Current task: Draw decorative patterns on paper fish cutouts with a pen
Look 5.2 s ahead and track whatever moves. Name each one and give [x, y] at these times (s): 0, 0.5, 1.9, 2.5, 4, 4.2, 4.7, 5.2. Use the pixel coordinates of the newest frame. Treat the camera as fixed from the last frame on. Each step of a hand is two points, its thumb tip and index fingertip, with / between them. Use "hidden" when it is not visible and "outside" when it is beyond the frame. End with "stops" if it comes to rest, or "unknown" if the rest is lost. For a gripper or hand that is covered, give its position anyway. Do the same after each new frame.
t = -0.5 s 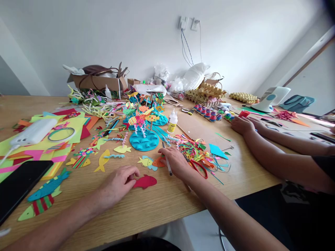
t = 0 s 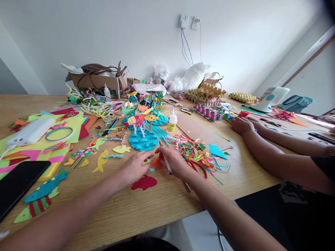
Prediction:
clear pen with black end: [166, 161] [173, 160] [182, 150] [191, 148] [157, 186] stops
orange paper fish: [156, 162] [152, 156] [152, 166] stops
green paper fish: hidden [159, 163] [161, 154] hidden [150, 160] stops
pink paper fish: hidden [167, 160] [167, 152] [168, 148] [158, 158] stops
left hand: [149, 164]/[156, 156] [147, 156]/[150, 154] [164, 151]/[162, 149] [163, 154]/[162, 151] [113, 181]/[121, 180] [114, 188]/[125, 183] [139, 188]/[144, 185] [118, 153]/[123, 157]
right hand: [162, 161]/[155, 155] [165, 159]/[162, 152] [169, 150]/[171, 141] [174, 148]/[178, 137] [155, 183]/[151, 182] stops

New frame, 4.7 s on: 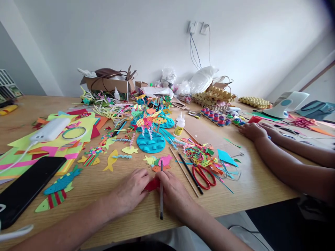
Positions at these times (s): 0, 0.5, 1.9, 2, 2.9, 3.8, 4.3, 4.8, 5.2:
clear pen with black end: [162, 190] [164, 190] [168, 194] [167, 194] [171, 189] [164, 190] [161, 191] [160, 191] [165, 186]
red paper fish: [152, 184] [149, 188] [149, 188] [149, 188] [150, 188] [155, 185] [152, 187] [152, 186] [152, 176]
left hand: [146, 189]/[151, 187] [127, 153]/[131, 157] [134, 147]/[133, 144] [134, 147]/[133, 144] [137, 157]/[139, 158] [150, 188]/[154, 182] [147, 190]/[152, 184] [150, 190]/[153, 185] [151, 180]/[157, 174]
right hand: [161, 186]/[155, 184] [161, 184]/[156, 184] [162, 184]/[159, 184] [161, 184]/[159, 185] [167, 183]/[163, 181] [162, 187]/[158, 182] [160, 187]/[155, 185] [158, 188]/[155, 186] [158, 185]/[159, 179]

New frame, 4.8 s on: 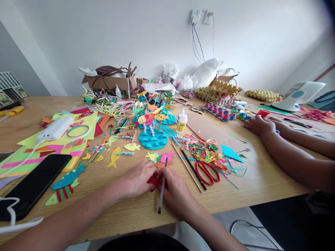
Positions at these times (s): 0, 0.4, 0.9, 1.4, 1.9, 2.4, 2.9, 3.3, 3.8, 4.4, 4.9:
clear pen with black end: [163, 186] [168, 181] [161, 177] [157, 170] [147, 169] [145, 167] [141, 166] [140, 161] [156, 154] [147, 172] [150, 170]
red paper fish: [155, 181] [155, 172] [147, 162] [142, 171] [139, 177] [138, 170] [134, 174] [133, 170] [132, 170] [129, 171] [132, 169]
left hand: [153, 185]/[156, 181] [154, 176]/[160, 170] [152, 164]/[149, 162] [139, 172]/[139, 169] [126, 176]/[135, 179] [131, 178]/[138, 180] [125, 180]/[134, 179] [123, 184]/[132, 178] [122, 184]/[131, 177] [119, 179]/[125, 180] [125, 172]/[127, 173]
right hand: [161, 183]/[158, 181] [161, 181]/[161, 174] [149, 172]/[156, 167] [151, 170]/[153, 163] [147, 169]/[144, 165] [146, 163]/[141, 160] [143, 165]/[138, 161] [141, 158]/[139, 156] [141, 151]/[137, 161] [134, 167]/[131, 171] [136, 164]/[133, 169]

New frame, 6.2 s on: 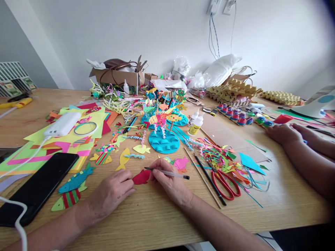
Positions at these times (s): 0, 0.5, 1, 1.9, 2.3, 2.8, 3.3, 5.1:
clear pen with black end: [167, 173] [166, 171] [165, 173] [166, 178] [164, 185] [171, 183] [204, 157] [192, 188]
left hand: [133, 184]/[131, 193] [135, 239]/outside unknown
right hand: [153, 172]/[151, 172] [150, 171]/[151, 172] [151, 175]/[149, 174] [150, 175]/[146, 176] [141, 191]/[143, 177] [151, 181]/[150, 170] [203, 153]/[200, 148] [159, 197]/[156, 193]

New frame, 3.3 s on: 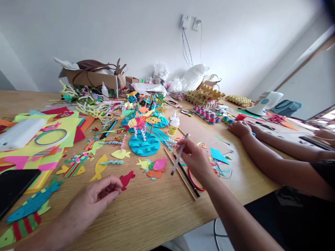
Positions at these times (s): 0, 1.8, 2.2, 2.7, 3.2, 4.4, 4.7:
clear pen with black end: [179, 155] [165, 186] [143, 173] [140, 176] [140, 177] stops
left hand: [126, 193]/[123, 193] [107, 200]/[122, 189] [110, 196]/[120, 189] stops
right hand: [178, 151]/[176, 147] [133, 200]/[132, 197] [129, 177]/[125, 177] [126, 179]/[123, 180] [125, 180]/[122, 181] [126, 182]/[123, 184] [127, 183]/[124, 185]

